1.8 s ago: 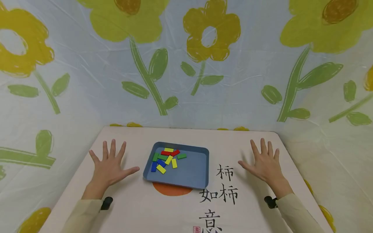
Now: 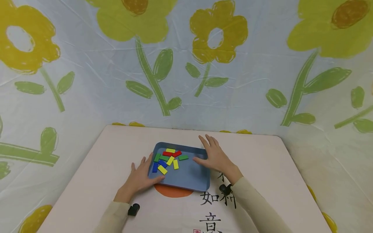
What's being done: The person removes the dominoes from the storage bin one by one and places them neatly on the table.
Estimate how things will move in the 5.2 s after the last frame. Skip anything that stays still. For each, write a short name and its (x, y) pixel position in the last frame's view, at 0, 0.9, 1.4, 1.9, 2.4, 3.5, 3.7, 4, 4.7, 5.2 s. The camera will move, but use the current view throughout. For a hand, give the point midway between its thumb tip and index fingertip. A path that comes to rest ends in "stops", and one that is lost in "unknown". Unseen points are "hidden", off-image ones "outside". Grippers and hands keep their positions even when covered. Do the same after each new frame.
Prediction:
yellow domino: (176, 164) (176, 164) (176, 164) (176, 164) (174, 166) (177, 163) (182, 160) (192, 157) (213, 157) (224, 160)
right hand: (196, 148) (196, 159) (186, 157) (173, 159) (172, 166) (176, 164) (181, 161) (190, 158) (212, 158) (224, 160)

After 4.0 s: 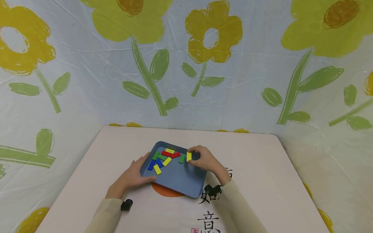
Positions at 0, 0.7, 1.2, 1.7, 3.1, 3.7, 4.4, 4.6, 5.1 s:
yellow domino: (189, 157) (210, 156) (221, 159) (224, 158) (221, 160) stops
right hand: (188, 158) (209, 157) (221, 159) (224, 159) (221, 162) (219, 154) (196, 146) (188, 149) (178, 161)

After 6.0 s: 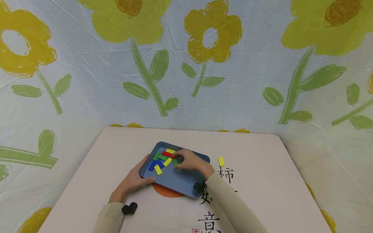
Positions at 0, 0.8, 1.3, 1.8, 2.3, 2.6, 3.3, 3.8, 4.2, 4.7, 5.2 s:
green domino: (175, 162) (174, 165) (177, 164) (197, 156) (218, 159) (225, 162) stops
right hand: (173, 163) (174, 166) (176, 165) (197, 157) (219, 160) (226, 163) (227, 163) (226, 163) (222, 156) (199, 150) (180, 154)

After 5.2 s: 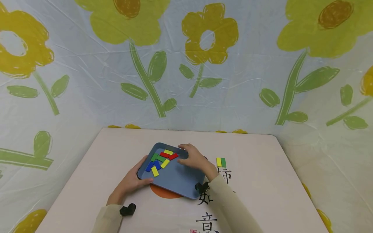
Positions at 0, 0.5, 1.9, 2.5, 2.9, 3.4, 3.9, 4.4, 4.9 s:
red domino: (173, 157) (173, 157) (172, 161) (174, 164) (183, 157) (200, 155) (219, 157) (226, 160) (230, 162)
right hand: (178, 155) (168, 162) (172, 163) (174, 164) (183, 159) (201, 157) (220, 159) (227, 161) (231, 163)

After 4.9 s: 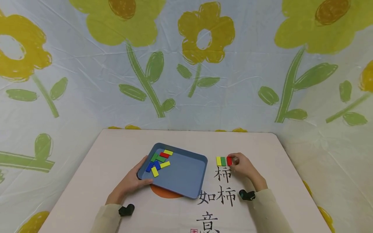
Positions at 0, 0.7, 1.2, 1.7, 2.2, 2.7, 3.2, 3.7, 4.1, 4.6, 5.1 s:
right hand: (231, 162) (230, 163) (229, 163) (229, 155) (214, 150) (194, 146) (176, 153) (167, 161) (167, 164) (168, 164) (169, 169)

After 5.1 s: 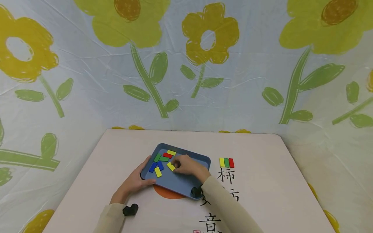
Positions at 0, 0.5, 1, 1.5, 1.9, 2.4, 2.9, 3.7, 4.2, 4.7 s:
yellow domino: (171, 166) (169, 167) (169, 167) (170, 167) (179, 162) (195, 151) (215, 150) (236, 160) stops
right hand: (172, 170) (170, 171) (168, 167) (169, 169) (177, 164) (194, 152) (215, 152) (235, 162) stops

